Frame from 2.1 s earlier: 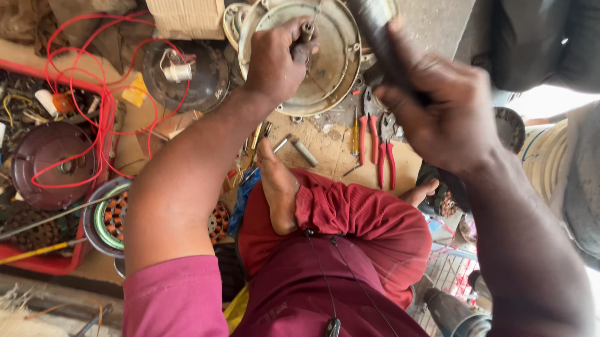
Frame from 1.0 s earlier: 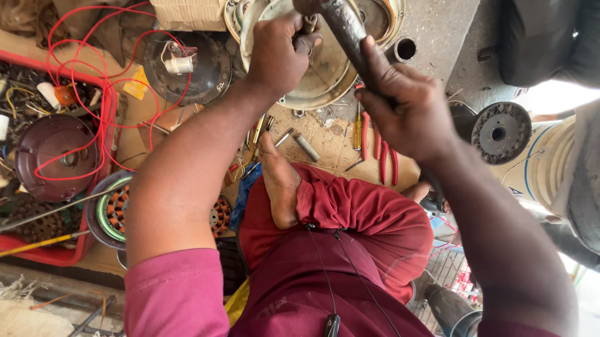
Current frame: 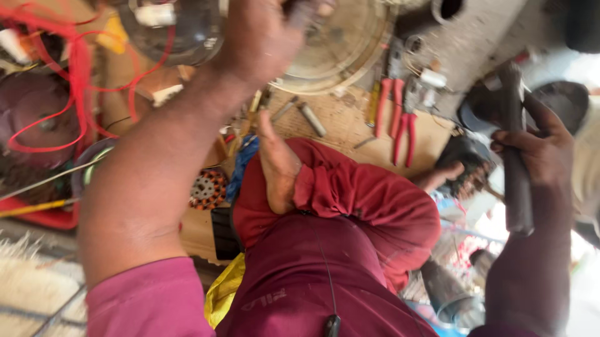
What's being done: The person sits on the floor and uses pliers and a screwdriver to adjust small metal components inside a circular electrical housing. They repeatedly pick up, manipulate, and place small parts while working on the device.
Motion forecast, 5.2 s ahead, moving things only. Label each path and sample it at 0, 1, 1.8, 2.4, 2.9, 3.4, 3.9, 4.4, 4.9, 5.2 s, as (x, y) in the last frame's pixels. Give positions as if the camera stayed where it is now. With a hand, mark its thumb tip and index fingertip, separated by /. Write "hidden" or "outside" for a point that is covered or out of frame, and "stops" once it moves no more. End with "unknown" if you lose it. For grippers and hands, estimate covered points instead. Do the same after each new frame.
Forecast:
hammer with dark metal handle: (513, 140) (424, 121) (404, 140) stops
cream round fan housing with shaft: (318, 24) (305, 27) stops
maroon round fan cover: (33, 122) (33, 122) (39, 131) outside (44, 83) stops
right hand: (500, 133)/(513, 100) (409, 138)/(419, 124) (395, 174)/(410, 165) (255, 169)/(252, 163) (264, 162)/(263, 157) (327, 126)/(327, 121) (474, 99)/(479, 93) (516, 149)/(523, 144) (493, 155)/(498, 152) (432, 123)/(432, 117)

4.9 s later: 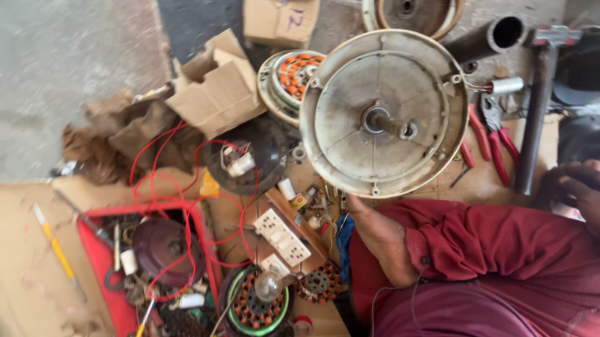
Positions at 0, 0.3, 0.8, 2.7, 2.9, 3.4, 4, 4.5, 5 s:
cream round fan housing with shaft: (382, 114) (382, 114) (382, 114) (320, 135) (319, 136) (334, 142) (333, 143) (335, 140) (321, 136)
thin metal tool with yellow sleeve: (145, 320) outside outside (460, 196) (387, 179) (470, 113) (341, 156) (338, 151) (425, 173)
left hand: (111, 285)/(113, 276) outside outside (377, 220)/(362, 219) (346, 197)/(331, 168) (335, 175)/(327, 174) (336, 164)/(333, 158) (337, 159)/(336, 159) (338, 170)/(332, 150)
right hand: (561, 160)/(565, 153) (474, 165)/(471, 158) (331, 267)/(338, 273) (449, 205)/(447, 189) (400, 172)/(398, 162) (487, 101)/(468, 105) (353, 146)/(361, 151) (352, 143)/(362, 149) (427, 168)/(432, 163)

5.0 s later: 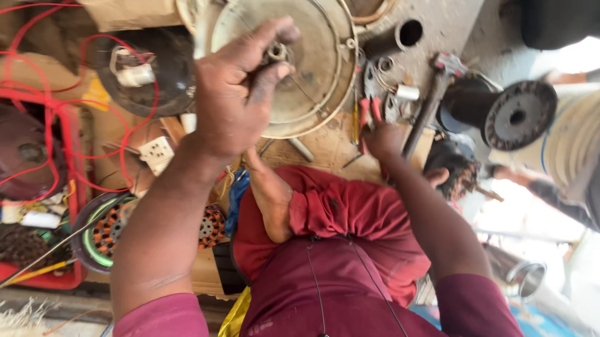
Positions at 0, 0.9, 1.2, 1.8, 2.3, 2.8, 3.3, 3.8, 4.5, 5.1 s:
cream round fan housing with shaft: (281, 61) (289, 76) (298, 81) (295, 77) (292, 90) (292, 97) (285, 84) (291, 84) (311, 78) (283, 85)
thin metal tool with yellow sleeve: (373, 105) (454, 173) (436, 167) (386, 151) (343, 146) (358, 93) (339, 61) (340, 49) (306, 57) (306, 52)
yellow-handled screwdriver: (356, 122) (424, 116) (364, 115) (329, 98) (299, 105) (260, 142) (262, 136) (264, 135) (234, 153) (247, 143)
dark red-handled pliers: (391, 112) (391, 112) (391, 112) (391, 112) (391, 112) (391, 112) (391, 112) (391, 112) (403, 141) (404, 145)
left hand: (291, 60)/(291, 25) (300, 72)/(294, 50) (313, 74)/(307, 52) (304, 74)/(295, 34) (319, 71)/(318, 45) (325, 88)/(333, 58) (334, 80)/(343, 37) (336, 67)/(343, 47) (330, 70)/(329, 72) (316, 68)/(317, 74)
right hand: (371, 125)/(377, 123) (430, 157)/(427, 151) (389, 171)/(387, 159) (347, 154)/(346, 141) (309, 155)/(313, 132) (362, 89)/(367, 81) (331, 67)/(334, 57) (327, 62)/(331, 51) (406, 143)/(411, 138) (399, 157)/(407, 148)

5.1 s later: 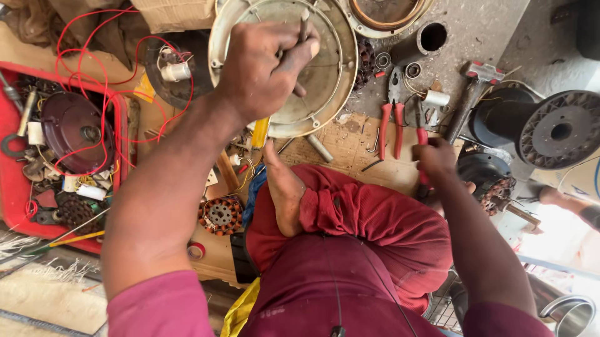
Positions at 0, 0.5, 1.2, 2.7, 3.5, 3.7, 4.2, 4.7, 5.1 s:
cream round fan housing with shaft: (283, 64) (335, 136) (366, 187) (356, 197) (353, 194) (349, 191) (344, 212) (356, 195) (356, 200)
thin metal tool with yellow sleeve: (304, 33) (356, 113) (389, 164) (394, 186) (393, 184) (385, 176) (378, 200) (393, 183) (397, 186)
yellow-handled screwdriver: (261, 131) (301, 199) (328, 217) (318, 227) (319, 224) (316, 221) (311, 234) (318, 218) (318, 223)
dark red-handled pliers: (422, 140) (542, 209) outside (448, 230) (442, 217) (510, 238) (501, 301) (458, 233) (448, 220)
left hand: (312, 47)/(315, 54) (364, 127)/(368, 129) (402, 182)/(397, 177) (400, 196)/(401, 193) (396, 191)/(391, 188) (391, 190)/(388, 185) (397, 194)/(404, 187) (404, 185)/(404, 180) (407, 201)/(412, 191)
right hand: (417, 153)/(426, 145) (489, 234)/(544, 160) (523, 300)/(592, 271) (404, 200)/(403, 188) (408, 204)/(414, 174) (457, 236)/(503, 174) (482, 265)/(498, 231) (416, 214)/(420, 178) (413, 198)/(410, 187)

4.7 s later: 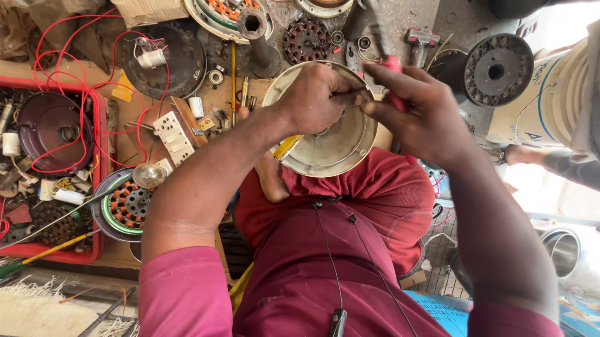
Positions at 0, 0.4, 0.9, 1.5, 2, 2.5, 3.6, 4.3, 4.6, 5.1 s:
cream round fan housing with shaft: (320, 119) (319, 119) (304, 129) (259, 145) (258, 146) (258, 142) (258, 141) (276, 135) (300, 134) (294, 153)
thin metal tool with yellow sleeve: (349, 93) (352, 94) (383, 109) (327, 163) (321, 161) (305, 112) (276, 115) (290, 116) (316, 112) (320, 128)
yellow-handled screwdriver: (288, 146) (287, 147) (281, 166) (268, 187) (242, 171) (241, 191) (245, 187) (251, 182) (271, 176) (270, 188)
dark red-handled pliers: (391, 70) (385, 64) (409, 70) (319, 124) (310, 123) (310, 84) (279, 96) (386, 90) (365, 113) (337, 100)
left hand: (360, 99)/(360, 97) (363, 109)/(367, 100) (334, 109)/(334, 103) (289, 149)/(263, 102) (265, 155)/(272, 133) (275, 139)/(283, 118) (278, 127)/(276, 130) (294, 123)/(295, 109) (324, 116)/(323, 103) (317, 137)/(321, 138)
right hand: (370, 111)/(368, 73) (365, 95)/(363, 89) (404, 81)/(394, 84) (311, 142)/(315, 147) (305, 148)/(301, 142) (298, 106)/(293, 108) (266, 119)/(265, 111) (360, 143)/(386, 51) (378, 163)/(374, 100) (321, 134)/(318, 122)

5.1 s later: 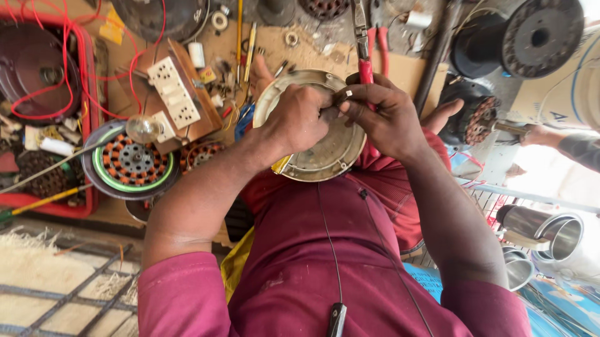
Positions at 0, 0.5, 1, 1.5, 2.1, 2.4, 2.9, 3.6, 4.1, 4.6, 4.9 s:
cream round fan housing with shaft: (309, 125) (304, 115) (313, 129) (321, 122) (320, 115) (316, 114) (316, 115) (316, 115) (316, 116) (320, 109) (342, 92)
thin metal tool with yellow sleeve: (341, 99) (350, 96) (385, 128) (381, 116) (362, 97) (355, 98) (362, 103) (354, 106) (358, 97) (346, 94) (368, 71)
yellow-handled screwdriver: (281, 164) (282, 168) (323, 190) (303, 183) (286, 157) (285, 161) (284, 160) (283, 158) (283, 159) (283, 152) (297, 134)
dark red-handled pliers: (365, 67) (385, 61) (419, 97) (420, 83) (399, 71) (394, 70) (398, 71) (395, 72) (391, 69) (430, 73) (466, 88)
left hand: (337, 109)/(341, 111) (318, 131)/(335, 84) (345, 177)/(341, 145) (350, 139)/(350, 125) (356, 114)/(356, 101) (357, 112)/(355, 105) (357, 117)/(358, 106) (349, 115)/(358, 102) (352, 111)/(359, 100) (355, 102)/(354, 98) (373, 81)/(369, 83)
right hand: (343, 106)/(340, 92) (367, 87)/(362, 75) (416, 118)/(411, 105) (402, 110)/(394, 95) (368, 95)/(365, 82) (356, 108)/(360, 92) (360, 108)/(369, 96) (359, 107)/(369, 100) (353, 107)/(367, 101) (394, 122)/(455, 33) (438, 145)/(472, 65)

